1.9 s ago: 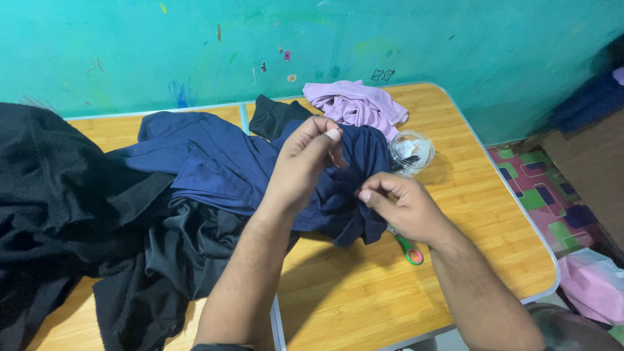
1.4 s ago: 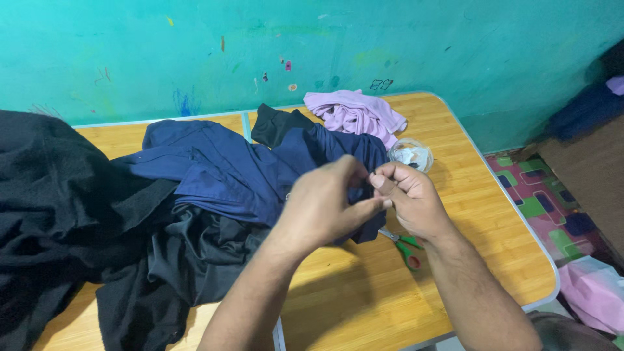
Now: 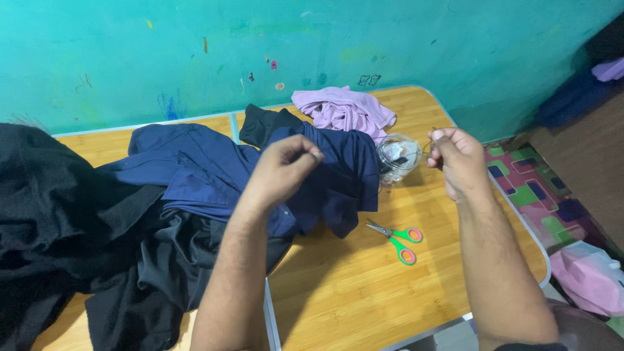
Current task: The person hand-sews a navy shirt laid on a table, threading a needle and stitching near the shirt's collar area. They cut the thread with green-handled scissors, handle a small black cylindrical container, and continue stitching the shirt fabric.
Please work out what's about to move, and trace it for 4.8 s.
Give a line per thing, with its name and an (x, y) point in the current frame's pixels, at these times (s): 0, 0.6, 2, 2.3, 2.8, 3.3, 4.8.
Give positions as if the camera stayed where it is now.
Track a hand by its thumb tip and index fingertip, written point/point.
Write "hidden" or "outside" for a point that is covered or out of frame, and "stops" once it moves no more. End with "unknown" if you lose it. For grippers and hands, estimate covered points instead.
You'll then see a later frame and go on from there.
green-handled scissors: (396, 238) (396, 238) (399, 245) (401, 244) (413, 233) (390, 235) (409, 231)
navy shirt: (239, 175) (269, 177) (234, 178) (231, 177) (235, 177) (238, 179) (264, 189)
length of black thread: (425, 148) hidden (389, 194) stops
left hand: (319, 155)/(318, 159) (278, 142)/(281, 145) (320, 166)/(326, 169) (326, 168)/(332, 171) (345, 191)/(349, 195) (358, 204)/(361, 205) (336, 163)/(340, 163)
right hand: (434, 132)/(429, 136) (452, 146)/(445, 149) (412, 259)/(418, 247) (417, 261)/(424, 255) (435, 258)/(427, 239) (410, 264)/(407, 245) (419, 246)/(434, 244)

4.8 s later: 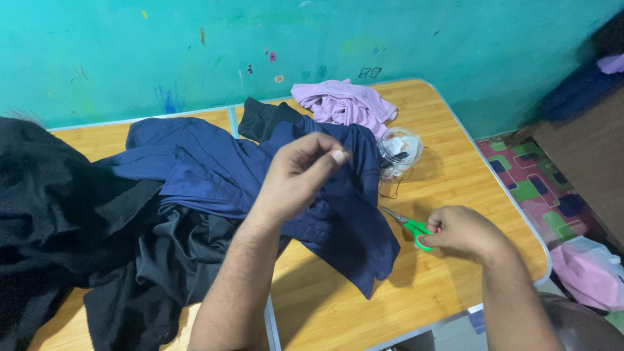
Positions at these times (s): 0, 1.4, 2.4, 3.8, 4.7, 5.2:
length of black thread: (392, 188) (447, 163) (453, 171) (431, 194) (455, 158) (446, 145)
left hand: (339, 158)/(343, 158) (300, 108)/(306, 107) (448, 208)/(436, 170) (411, 154)/(417, 163) (424, 150)/(418, 150) (408, 183)/(389, 122)
right hand: (422, 243)/(437, 241) (470, 171)/(465, 177) (499, 156)/(491, 162) (457, 165)/(453, 164) (484, 155)/(485, 169) (436, 121)/(440, 123)

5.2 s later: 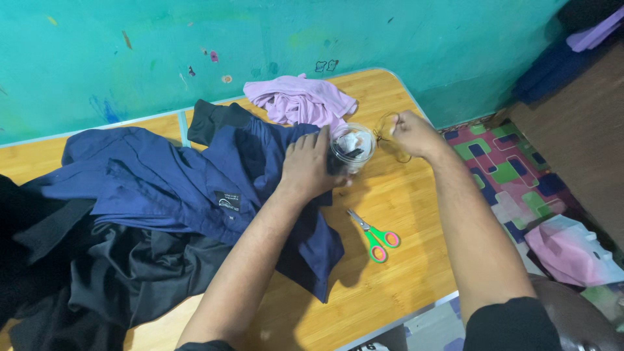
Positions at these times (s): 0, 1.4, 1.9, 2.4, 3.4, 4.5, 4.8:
clear plastic jar: (352, 148) (320, 136) (310, 138) (309, 135) stops
length of black thread: (388, 138) (372, 143) (365, 133) (356, 132) (347, 153) (342, 167) (341, 162)
left hand: (352, 180)/(328, 119) (329, 162)/(314, 126) (325, 157)/(296, 118) (331, 168)/(290, 122) (342, 157)/(355, 149) (338, 168)/(341, 159) (344, 158)/(349, 148)
right hand: (374, 115)/(381, 115) (351, 199)/(339, 183) (366, 163)/(365, 138) (354, 136)/(354, 131) (353, 173)/(347, 156) (355, 172)/(357, 172) (345, 174)/(348, 170)

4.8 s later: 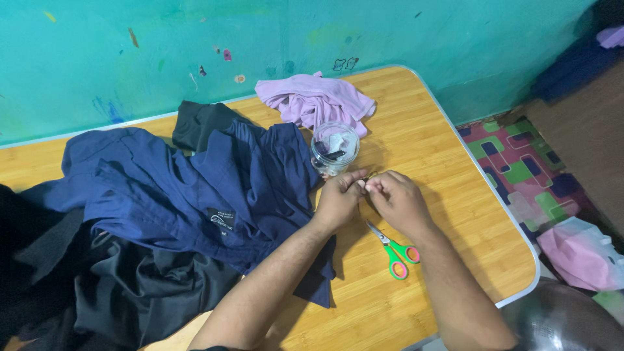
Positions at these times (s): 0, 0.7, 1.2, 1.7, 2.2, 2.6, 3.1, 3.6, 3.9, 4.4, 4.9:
length of black thread: (369, 177) (370, 180) (374, 179) (379, 177) (384, 176) (386, 174) stops
left hand: (370, 171)/(374, 160) (373, 171)/(382, 162) (375, 183)/(379, 157) (377, 175)/(389, 175) (377, 175)/(385, 180) (377, 177)/(373, 186) (361, 173)/(356, 175) (337, 165)/(330, 164) (336, 162)/(328, 160) (313, 151)/(309, 134) (352, 183)/(315, 116)
right hand: (369, 187)/(372, 183) (377, 185)/(375, 178) (382, 209)/(389, 155) (396, 178)/(393, 172) (380, 190)/(384, 182) (380, 183)/(380, 176) (384, 145)/(396, 162) (377, 199)/(372, 193) (360, 217)/(361, 189) (399, 179)/(395, 157) (348, 153)/(344, 145)

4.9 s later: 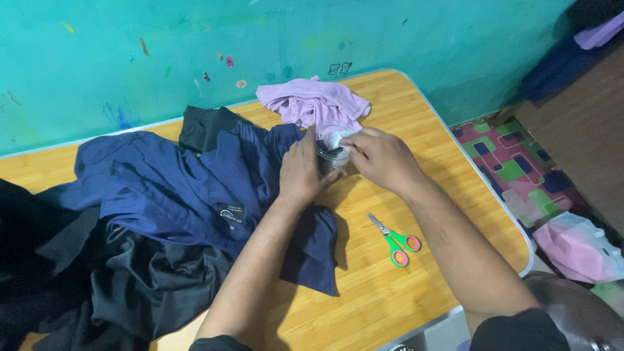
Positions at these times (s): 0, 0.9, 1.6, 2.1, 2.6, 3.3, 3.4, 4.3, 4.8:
black cylindrical thread spool: (332, 152) (338, 143) (350, 133) (355, 129) (372, 109) (332, 124) (325, 121) (317, 114) (332, 121)
left hand: (351, 176)/(315, 114) (351, 171)/(324, 115) (351, 153)/(313, 107) (323, 131)/(319, 131) (334, 147)/(320, 125) (322, 133)/(318, 122) (317, 129)/(314, 119) (305, 121)/(308, 111) (314, 129)/(324, 123)
right hand: (347, 148)/(343, 140) (338, 154)/(334, 136) (357, 134)/(353, 107) (362, 125)/(362, 105) (388, 103)/(391, 101) (361, 110)/(359, 104) (360, 111)/(358, 103) (350, 139)/(352, 106) (334, 146)/(331, 139)

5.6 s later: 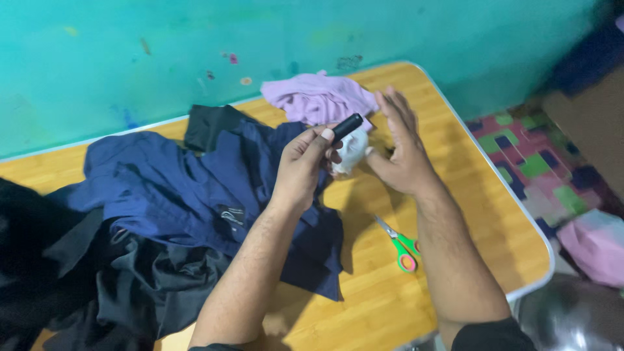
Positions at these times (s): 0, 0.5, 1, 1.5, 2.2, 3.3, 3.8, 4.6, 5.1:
black cylindrical thread spool: (346, 127) (488, 167) (504, 199) (491, 198) (426, 193) (400, 200) (404, 196) (383, 181) (356, 162)
left hand: (329, 135)/(341, 129) (471, 163)/(474, 165) (496, 190)/(480, 193) (494, 219)/(484, 207) (404, 203)/(403, 171) (402, 213)/(406, 193) (398, 205)/(392, 192) (369, 176)/(379, 171) (345, 150)/(349, 163)
right hand: (368, 150)/(375, 92) (465, 174)/(457, 179) (518, 219)/(534, 191) (505, 210)/(495, 199) (443, 202)/(432, 200) (415, 204)/(414, 200) (427, 191)/(426, 191) (437, 192)/(433, 191) (462, 179)/(462, 179)

